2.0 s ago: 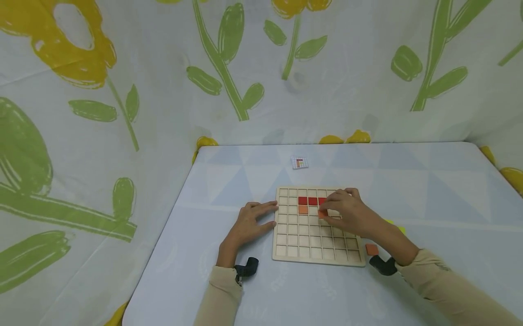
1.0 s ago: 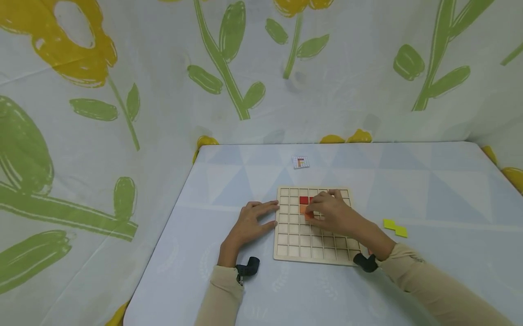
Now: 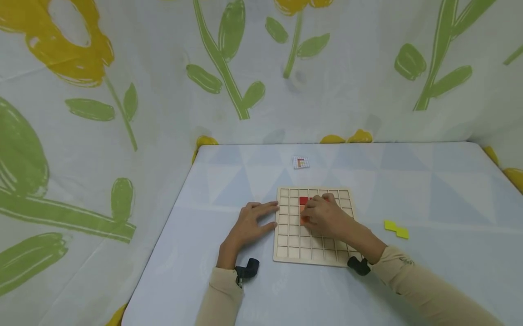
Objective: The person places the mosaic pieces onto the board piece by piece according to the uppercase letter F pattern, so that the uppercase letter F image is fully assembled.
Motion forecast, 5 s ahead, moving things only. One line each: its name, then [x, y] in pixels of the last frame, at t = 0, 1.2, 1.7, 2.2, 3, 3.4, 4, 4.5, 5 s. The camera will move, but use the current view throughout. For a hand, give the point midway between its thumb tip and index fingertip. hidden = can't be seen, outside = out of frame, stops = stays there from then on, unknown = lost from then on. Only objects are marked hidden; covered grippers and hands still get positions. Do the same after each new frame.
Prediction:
orange square tile: hidden hidden hidden [367, 234] [367, 232] [365, 228] [357, 224] [350, 224] [343, 223]
right hand: [304, 224] [342, 222] [358, 226] [367, 233] [367, 235] [366, 232] [356, 228] [350, 227] [341, 227]

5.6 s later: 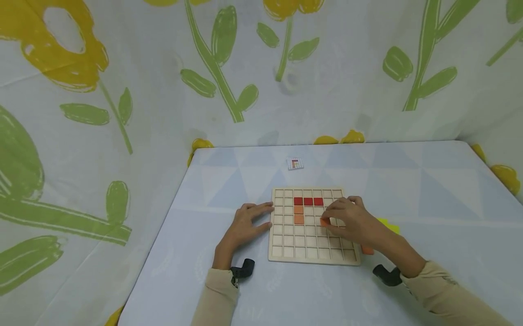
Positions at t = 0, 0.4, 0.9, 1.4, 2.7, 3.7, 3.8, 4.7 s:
orange square tile: [325, 222] [318, 223] [311, 224] [304, 226] [299, 228] stops
right hand: [324, 226] [316, 226] [309, 228] [302, 231] [306, 231] [349, 237] [352, 238] [366, 251]

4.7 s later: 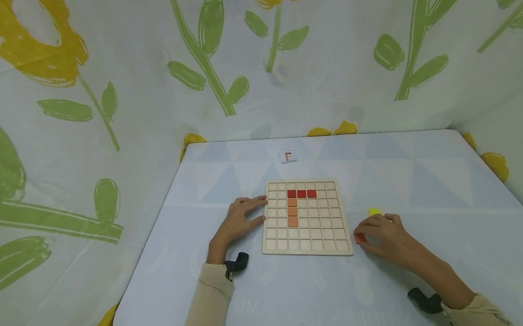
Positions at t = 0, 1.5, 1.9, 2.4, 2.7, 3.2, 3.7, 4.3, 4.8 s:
orange square tile: [360, 238] [328, 226] [318, 228] [305, 230] [299, 232] [294, 232] stops
right hand: [358, 242] [325, 231] [315, 232] [301, 235] [296, 235] [290, 236] [290, 237] [302, 229] [323, 226]

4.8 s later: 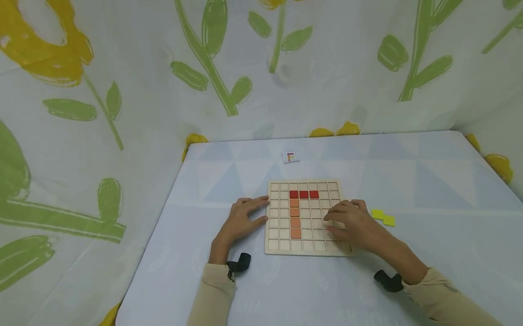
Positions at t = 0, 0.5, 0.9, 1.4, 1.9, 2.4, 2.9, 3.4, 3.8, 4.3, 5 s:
yellow square tile: [378, 214] [378, 214] [378, 214] [378, 214] [376, 213] [375, 214] [370, 211] [364, 211] [360, 211] [355, 212] [349, 211]
right hand: [325, 227] [344, 220] [354, 219] [366, 216] [374, 215] [374, 216] [370, 215] [363, 214] [359, 214] [353, 214] [347, 213]

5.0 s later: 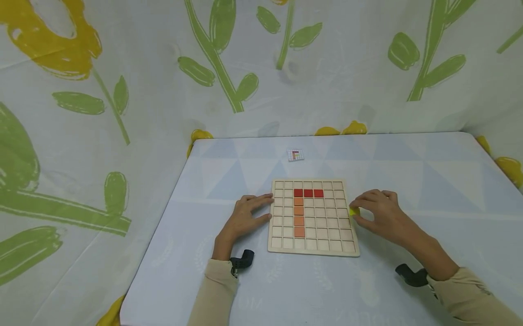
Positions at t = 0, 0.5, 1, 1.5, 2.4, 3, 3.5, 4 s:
yellow square tile: [354, 212] [349, 212] [346, 212] [341, 211] [330, 212] [323, 210] [317, 211] [310, 211]
right hand: [352, 214] [347, 213] [344, 213] [338, 213] [329, 214] [321, 214] [315, 214] [308, 214]

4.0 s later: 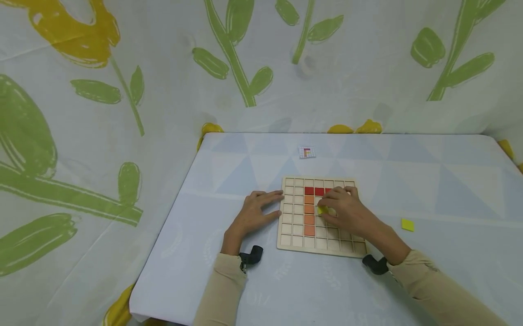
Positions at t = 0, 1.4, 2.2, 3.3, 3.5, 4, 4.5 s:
yellow square tile: [408, 225] [408, 225] hidden [410, 225] [410, 224] [404, 220] [398, 217]
right hand: [319, 213] [350, 216] [380, 220] [411, 227] [411, 227] [406, 225] [399, 221]

